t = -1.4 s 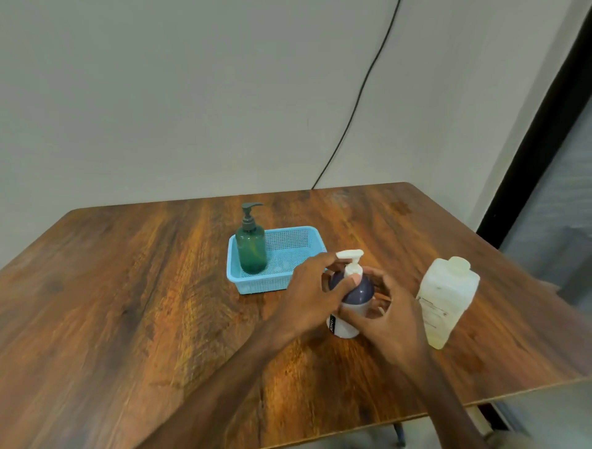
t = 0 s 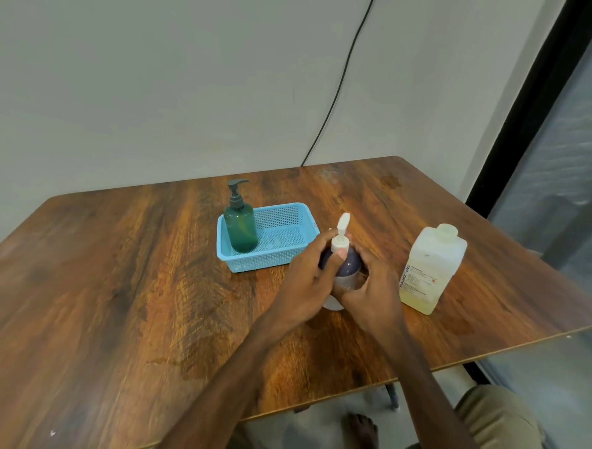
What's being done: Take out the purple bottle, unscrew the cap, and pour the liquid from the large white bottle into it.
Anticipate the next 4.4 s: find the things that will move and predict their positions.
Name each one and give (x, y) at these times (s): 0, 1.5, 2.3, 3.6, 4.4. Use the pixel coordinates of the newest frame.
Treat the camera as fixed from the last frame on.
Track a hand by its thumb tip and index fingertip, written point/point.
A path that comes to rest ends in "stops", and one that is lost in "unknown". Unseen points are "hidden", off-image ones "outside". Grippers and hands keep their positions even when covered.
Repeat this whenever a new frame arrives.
purple bottle with white label: (340, 276) (339, 276) (340, 277) (344, 278) (352, 278)
white pump head with tube: (340, 243) (341, 242) (342, 228) (311, 247) (319, 275)
left hand: (343, 248)/(347, 237) (351, 249)/(347, 236) (347, 229)/(339, 215) (320, 245)/(320, 243) (329, 293)/(323, 258)
right hand: (323, 276)/(345, 236) (325, 278)/(347, 238) (320, 277)/(347, 241) (329, 285)/(354, 244) (335, 285)/(361, 244)

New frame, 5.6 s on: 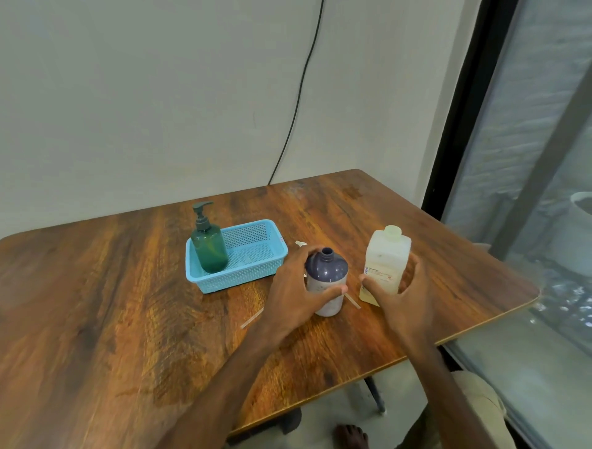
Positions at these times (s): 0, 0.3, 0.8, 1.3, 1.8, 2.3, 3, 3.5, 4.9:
large white bottle: (385, 265) (385, 263) (378, 261) (376, 262) (380, 262) (382, 260) (385, 257) (392, 252) (395, 243)
right hand: (360, 278)/(405, 252) (358, 274)/(396, 254) (362, 285)/(389, 245) (377, 293)/(390, 238) (382, 292)/(390, 225) (383, 292)/(390, 225) (386, 289)/(385, 222) (386, 284)/(383, 220) (392, 276)/(375, 212)

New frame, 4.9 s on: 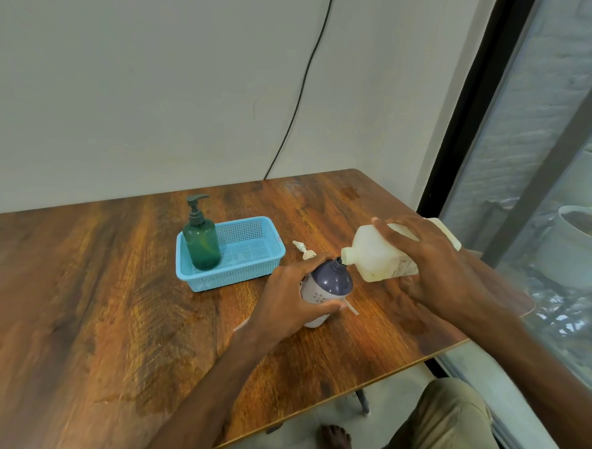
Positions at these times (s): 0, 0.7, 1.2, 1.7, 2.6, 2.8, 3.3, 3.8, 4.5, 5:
right hand: (393, 284)/(381, 217) (393, 280)/(380, 217) (393, 278)/(379, 215) (397, 276)/(379, 215) (397, 276)/(378, 216) (396, 277)/(378, 216) (397, 281)/(376, 216) (398, 279)/(374, 213) (400, 280)/(373, 214) (401, 274)/(373, 211)

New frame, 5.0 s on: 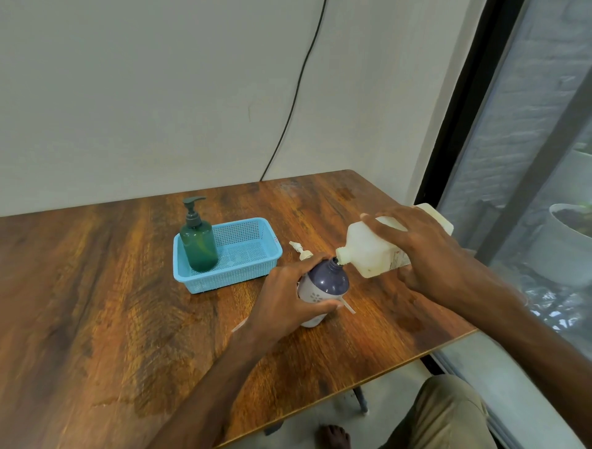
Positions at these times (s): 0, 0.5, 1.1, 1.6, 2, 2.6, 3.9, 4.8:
large white bottle: (394, 242) (394, 241) (394, 240) (392, 239) (393, 238) (392, 237) (388, 233) (382, 229)
right hand: (396, 272)/(367, 211) (395, 271)/(367, 211) (396, 271)/(366, 214) (395, 267)/(365, 211) (393, 269)/(363, 212) (395, 272)/(362, 214) (391, 271)/(358, 216) (393, 272)/(351, 215)

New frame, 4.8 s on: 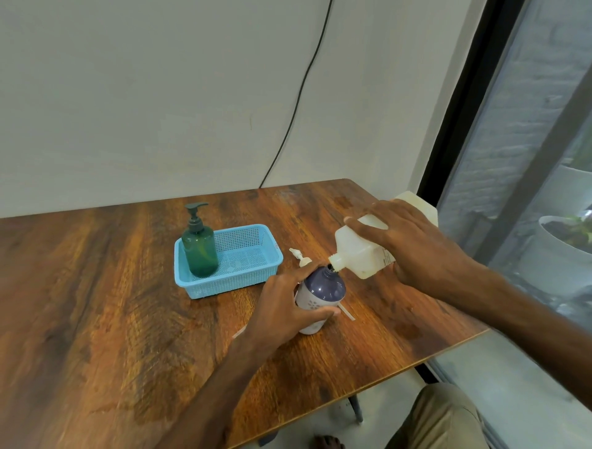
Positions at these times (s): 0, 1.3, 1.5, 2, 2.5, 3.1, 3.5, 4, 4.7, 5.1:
purple bottle with white label: (320, 298) (311, 301) stops
large white bottle: (382, 238) (352, 234) (348, 232) (340, 230) (327, 225) (316, 222) (314, 221) (312, 221) (328, 222) (372, 279)
left hand: (342, 311)/(326, 261) (328, 310)/(307, 260) (326, 310)/(305, 261) (322, 310)/(302, 260) (323, 309)/(299, 259) (323, 309)/(298, 258) (323, 309)/(302, 262) (322, 308)/(302, 263) (321, 312)/(301, 263) (324, 311)/(307, 260)
right hand: (393, 281)/(353, 224) (371, 258)/(323, 216) (363, 256)/(316, 215) (359, 251)/(307, 213) (350, 247)/(295, 213) (346, 242)/(289, 216) (335, 234)/(290, 216) (333, 232)/(298, 218) (346, 240)/(298, 215) (360, 305)/(380, 252)

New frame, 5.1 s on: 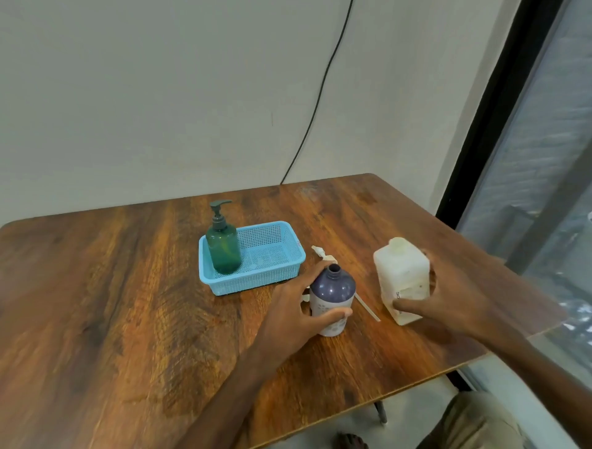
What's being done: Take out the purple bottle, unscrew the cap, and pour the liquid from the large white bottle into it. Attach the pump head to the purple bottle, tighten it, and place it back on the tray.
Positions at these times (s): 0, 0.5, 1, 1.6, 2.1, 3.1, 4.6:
white pump head with tube: hidden hidden (294, 284) (352, 218) (366, 191) (334, 264) (334, 269)
large white bottle: (402, 280) (419, 276) (419, 284) stops
left hand: (349, 311)/(331, 258) (301, 289)/(302, 285) (297, 292)/(294, 298) (352, 226)/(342, 210) (348, 311)/(335, 261) (348, 269)/(334, 256) (359, 271)/(329, 235)
right hand: (387, 306)/(408, 250) (392, 301)/(423, 261) (408, 327)/(423, 297) (348, 229)/(353, 205) (361, 200)/(366, 177) (315, 301)/(335, 274) (324, 297)/(334, 267)

